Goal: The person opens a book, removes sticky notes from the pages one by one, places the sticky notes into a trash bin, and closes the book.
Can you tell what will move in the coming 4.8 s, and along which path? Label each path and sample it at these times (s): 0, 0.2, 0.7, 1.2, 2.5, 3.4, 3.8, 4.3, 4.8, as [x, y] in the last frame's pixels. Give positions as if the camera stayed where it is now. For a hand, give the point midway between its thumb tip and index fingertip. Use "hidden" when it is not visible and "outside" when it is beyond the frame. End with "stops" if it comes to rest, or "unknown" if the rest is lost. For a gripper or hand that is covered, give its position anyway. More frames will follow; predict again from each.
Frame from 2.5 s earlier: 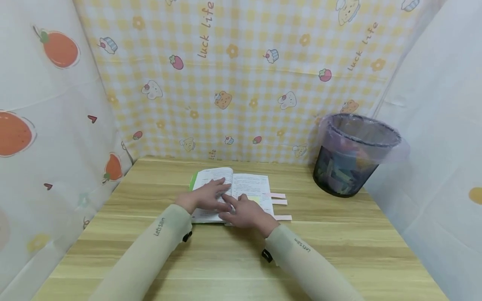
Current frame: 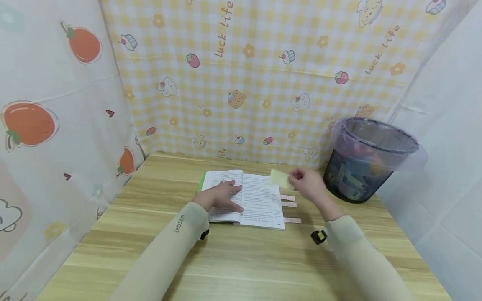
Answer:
yellow square sticky note: [280, 178] [304, 157] [376, 130] hidden hidden hidden hidden hidden hidden
pink sticky tab: [285, 197] [285, 197] [285, 197] [285, 197] [280, 195] [286, 193] [295, 175] [363, 125] hidden
right hand: [288, 178] [314, 157] [391, 132] [366, 148] [283, 196] [289, 195] [301, 175] [373, 126] [343, 143]

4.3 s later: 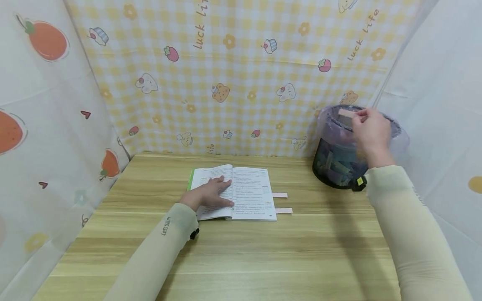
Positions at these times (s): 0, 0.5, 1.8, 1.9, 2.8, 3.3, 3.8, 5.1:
right hand: [357, 113] [329, 132] [266, 195] [263, 188] [244, 182] [229, 199] [222, 192] [232, 193]

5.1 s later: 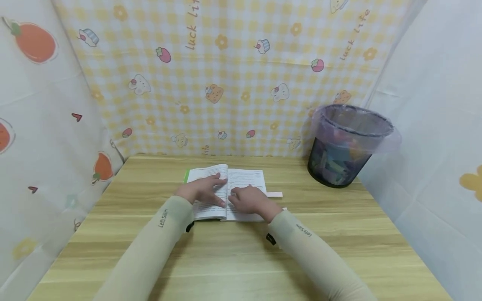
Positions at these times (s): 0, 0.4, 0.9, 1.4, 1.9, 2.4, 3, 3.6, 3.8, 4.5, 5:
yellow square sticky note: hidden hidden [240, 194] [242, 194] [243, 192] [274, 152] [350, 117] hidden hidden hidden hidden
right hand: [227, 194] [230, 193] [242, 189] [244, 194] [251, 191] [283, 152] [360, 119] [311, 140] [290, 159] [275, 198] [276, 197]

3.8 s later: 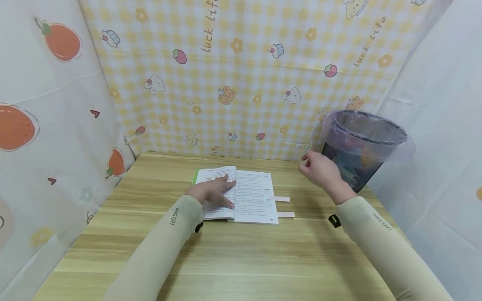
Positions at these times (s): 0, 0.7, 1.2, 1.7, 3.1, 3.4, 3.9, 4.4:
pink sticky tab: [282, 198] [279, 199] [281, 198] [289, 177] hidden hidden hidden hidden
right hand: [300, 163] [283, 201] [285, 200] [295, 185] [349, 133] [310, 157] [269, 195] [264, 191]

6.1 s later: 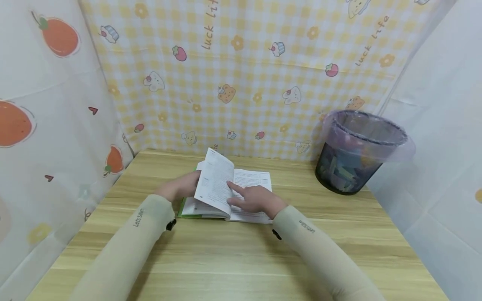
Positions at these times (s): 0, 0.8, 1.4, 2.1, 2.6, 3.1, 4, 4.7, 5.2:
left hand: [209, 184] [228, 192] [236, 200] [236, 203] unknown
right hand: [224, 193] [226, 194] [238, 198] [263, 199] [262, 196] [249, 173] unknown

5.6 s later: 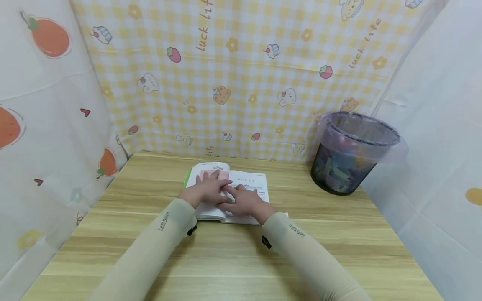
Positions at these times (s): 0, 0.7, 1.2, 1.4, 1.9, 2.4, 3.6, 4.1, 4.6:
left hand: [229, 191] [234, 200] stops
right hand: [216, 195] [237, 195] [259, 200] [260, 198] [261, 196] [259, 194] unknown

